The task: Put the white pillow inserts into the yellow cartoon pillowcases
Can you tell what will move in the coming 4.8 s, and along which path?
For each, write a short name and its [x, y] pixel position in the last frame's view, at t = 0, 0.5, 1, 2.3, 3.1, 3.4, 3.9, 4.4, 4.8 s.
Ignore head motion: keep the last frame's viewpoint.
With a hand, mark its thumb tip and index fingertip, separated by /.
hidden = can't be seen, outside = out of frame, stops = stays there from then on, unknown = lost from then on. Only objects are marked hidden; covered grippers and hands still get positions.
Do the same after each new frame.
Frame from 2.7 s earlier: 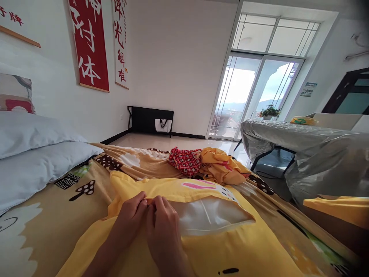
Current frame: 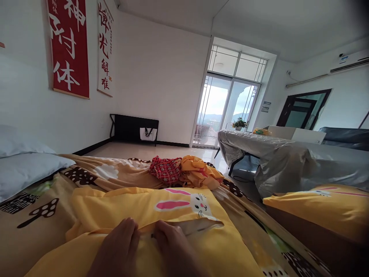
yellow bunny pillowcase with white pillow insert: [150, 235] [150, 236] [150, 235] [152, 232] [159, 231] [156, 240] [153, 241] [155, 244] [155, 244]
left hand: [137, 230]/[137, 238] [138, 228]/[137, 239] [138, 228]/[137, 235] [129, 226]/[133, 232] [182, 215]/[186, 214] [186, 210]/[187, 216] [185, 210]/[186, 218] [205, 227]/[210, 225] [211, 236]/[216, 231]
right hand: [159, 231]/[156, 243] [163, 229]/[161, 240] [163, 228]/[161, 240] [193, 226]/[188, 236] [202, 223]/[195, 227] [211, 222]/[207, 229] [221, 218]/[220, 226] [220, 232]/[221, 244] [226, 235]/[227, 247]

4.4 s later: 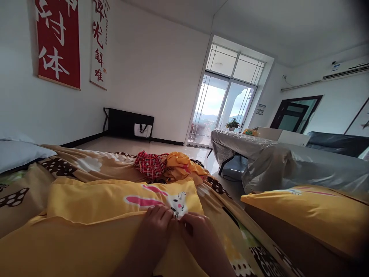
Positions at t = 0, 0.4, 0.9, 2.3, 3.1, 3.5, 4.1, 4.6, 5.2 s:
left hand: [169, 218]/[174, 216] [172, 227]/[179, 222] [166, 213]/[169, 224] [169, 221]/[170, 232] [168, 227]/[170, 231] [168, 230]/[174, 228] [173, 222]/[172, 231] stops
right hand: [182, 224]/[181, 235] [186, 227]/[185, 238] [191, 222]/[188, 221] [174, 235]/[173, 239] [180, 228]/[180, 233] [191, 226]/[190, 229] [196, 227]/[195, 229] [192, 222]/[193, 223] [193, 226]/[191, 228]

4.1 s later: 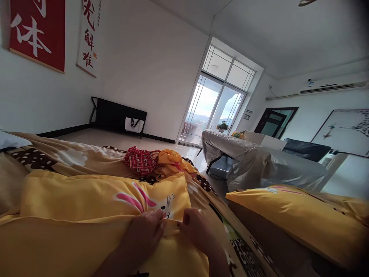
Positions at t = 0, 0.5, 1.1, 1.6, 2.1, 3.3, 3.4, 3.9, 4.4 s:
right hand: [185, 223]/[185, 225] [182, 218]/[183, 220] [183, 222]/[180, 224] [182, 218]/[182, 220] [182, 224]/[180, 229] [180, 217]/[175, 219] [180, 217]/[175, 219] [180, 217]/[176, 218] [181, 216]/[176, 216]

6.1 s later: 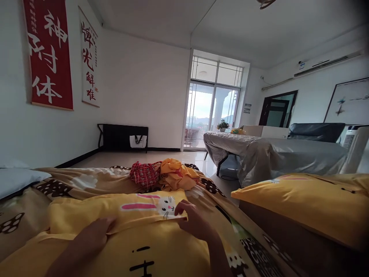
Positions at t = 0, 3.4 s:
yellow bunny pillowcase with white pillow insert: [121, 240] outside
right hand: [181, 219]/[176, 215] [159, 235]/[166, 209]

